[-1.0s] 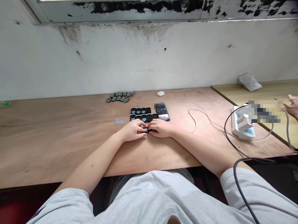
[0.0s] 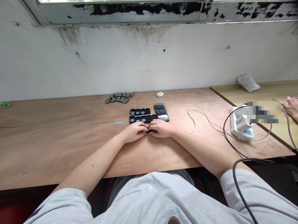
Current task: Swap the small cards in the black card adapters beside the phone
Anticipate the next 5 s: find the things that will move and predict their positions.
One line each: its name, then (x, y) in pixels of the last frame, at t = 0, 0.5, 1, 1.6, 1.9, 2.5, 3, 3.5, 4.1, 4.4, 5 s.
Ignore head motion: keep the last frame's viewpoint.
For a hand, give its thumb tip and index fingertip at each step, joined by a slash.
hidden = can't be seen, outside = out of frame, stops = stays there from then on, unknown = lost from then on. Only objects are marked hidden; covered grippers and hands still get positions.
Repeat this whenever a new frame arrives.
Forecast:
black card adapter: (148, 131) (148, 131) (150, 130) (147, 131) (147, 130) (123, 112) (129, 111) (131, 113) stops
black card adapter: (154, 117) (154, 117) (154, 117) (154, 117) (154, 117) (154, 117) (154, 117) (154, 117) (154, 120) (149, 134) (150, 132)
small light blue card: (144, 133) (147, 131) (148, 130) (147, 131) (147, 130) (122, 113) (126, 113) (131, 113) stops
small light blue card: (121, 123) (121, 123) (121, 123) (121, 123) (121, 123) hidden hidden hidden hidden hidden (147, 130)
left hand: (145, 133)/(148, 133) (146, 133)/(148, 132) (146, 132)/(148, 130) (145, 133)/(148, 129) (145, 132)/(146, 131) (125, 111)/(123, 111) (128, 113)/(130, 113) (124, 113)/(126, 112) (121, 125)/(122, 124) (129, 123)/(128, 124) (146, 132)/(146, 134)
right hand: (151, 132)/(149, 132) (151, 132)/(149, 132) (151, 132)/(150, 131) (152, 131)/(150, 131) (151, 132)/(149, 131) (152, 129)/(148, 127) (152, 127)/(150, 127) (159, 119)/(157, 118) (152, 125)/(154, 128) (149, 140)/(148, 137) (150, 134)/(150, 132)

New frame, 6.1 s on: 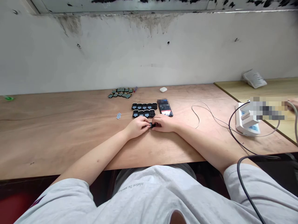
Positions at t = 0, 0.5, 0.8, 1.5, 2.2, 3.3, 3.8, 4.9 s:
black card adapter: (155, 106) (155, 106) (155, 106) (155, 106) (155, 106) (157, 108) (160, 125) (148, 127)
black card adapter: (136, 114) (136, 114) (136, 114) (136, 114) (140, 114) stops
black card adapter: (141, 113) (141, 113) (141, 113) (141, 113) (146, 115) stops
black card adapter: (147, 113) (147, 113) (147, 113) (147, 113) (151, 114) stops
black card adapter: (152, 113) (152, 113) (152, 113) (152, 113) (157, 115) hidden (158, 113) (158, 113)
black card adapter: (153, 126) (154, 124) (153, 124) (128, 110) (135, 114) stops
small light blue card: hidden hidden (150, 124) (128, 112) hidden (136, 115) stops
small light blue card: (118, 117) (118, 117) (118, 117) hidden hidden hidden hidden (146, 125)
left hand: (149, 126)/(150, 127) (150, 129)/(153, 127) (149, 128)/(153, 128) (129, 113)/(128, 112) (134, 116)/(135, 116) (120, 115)/(120, 114) (120, 114)/(120, 114) (146, 125)/(146, 127)
right hand: (153, 129)/(154, 126) (153, 127)/(153, 126) (153, 128)/(153, 126) (156, 122)/(151, 116) (156, 118)/(154, 115) (154, 116)/(156, 114) (154, 116)/(157, 118) (150, 130)/(147, 127)

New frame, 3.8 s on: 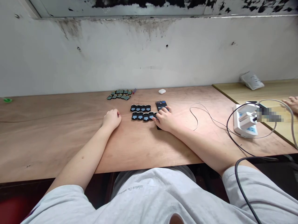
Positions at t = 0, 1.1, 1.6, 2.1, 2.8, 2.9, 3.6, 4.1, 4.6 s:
black card adapter: (159, 127) (146, 129) stops
left hand: (119, 116)/(119, 116) (144, 127)/(145, 129) (145, 128)/(146, 129) (145, 127)/(147, 128) (147, 130)/(147, 130) (147, 130)/(147, 131) (147, 129)/(147, 130) (147, 130)/(148, 131) (146, 131)/(146, 132)
right hand: (153, 118)/(156, 119) (149, 132)/(146, 128) (149, 131)/(148, 129) (150, 131)/(147, 129) (149, 131)/(148, 129) stops

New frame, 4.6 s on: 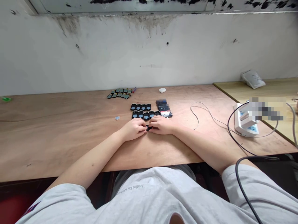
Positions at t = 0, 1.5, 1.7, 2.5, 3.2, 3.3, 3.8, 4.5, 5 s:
black card adapter: (149, 128) (147, 128) (148, 128) (147, 128) (148, 128) (147, 128) (146, 127) (129, 111) (126, 112)
small light blue card: hidden (146, 127) (147, 127) (147, 127) (147, 127) (147, 127) (145, 127) (128, 112) hidden
left hand: (146, 130)/(146, 131) (145, 131)/(147, 131) (145, 130)/(146, 131) (145, 130)/(147, 130) (145, 131)/(147, 130) (145, 130)/(147, 130) (145, 129)/(148, 127) (130, 113)/(130, 113) (127, 115)/(126, 114)
right hand: (149, 130)/(150, 128) (149, 130)/(150, 128) (149, 130)/(150, 128) (149, 130)/(150, 128) (150, 129)/(150, 128) (150, 129)/(150, 128) (149, 128)/(149, 127) (151, 127)/(146, 121) (152, 127)/(149, 125)

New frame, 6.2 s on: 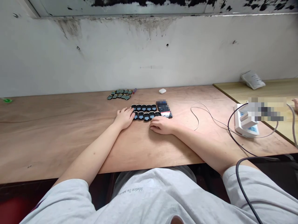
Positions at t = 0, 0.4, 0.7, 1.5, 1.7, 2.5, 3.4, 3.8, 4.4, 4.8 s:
black card adapter: (157, 114) (157, 114) (157, 115) (150, 128) (152, 129) (150, 127) stops
small light blue card: hidden hidden hidden (120, 115) (125, 117) (148, 123) (149, 126) hidden hidden hidden
left hand: (134, 113)/(134, 109) (134, 114)/(134, 108) (121, 115)/(124, 116) (121, 115)/(121, 115) (123, 112)/(123, 111) (147, 125)/(147, 122) (148, 125)/(150, 125) (148, 129)/(150, 129) (148, 130)/(150, 130) (148, 130)/(152, 128)
right hand: (152, 128)/(151, 128) (152, 127)/(151, 128) (155, 118)/(157, 118) (152, 129)/(156, 131) (157, 125)/(153, 128) (153, 129)/(149, 126) stops

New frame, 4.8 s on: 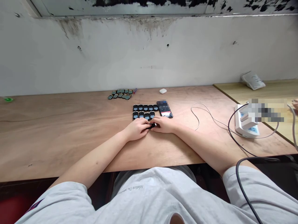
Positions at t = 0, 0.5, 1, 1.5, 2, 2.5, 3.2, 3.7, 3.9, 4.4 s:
black card adapter: (141, 115) (141, 115) (141, 115) (141, 115) (141, 115) (143, 116) (146, 116) stops
black card adapter: (152, 115) (152, 115) (152, 115) (152, 115) (152, 115) (154, 113) (157, 113) stops
black card adapter: (152, 126) (152, 125) (152, 126) (130, 109) (128, 115) (132, 116) (135, 116) stops
black card adapter: (136, 115) (136, 115) (136, 115) (136, 115) (136, 115) (138, 116) (141, 116) stops
small light blue card: hidden hidden hidden (128, 111) (127, 117) (132, 117) (135, 117) stops
left hand: (148, 129)/(152, 127) (147, 128)/(152, 127) (148, 129)/(151, 127) (130, 112)/(130, 111) (130, 116)/(128, 117) (134, 117)/(131, 117) (135, 119)/(135, 116) stops

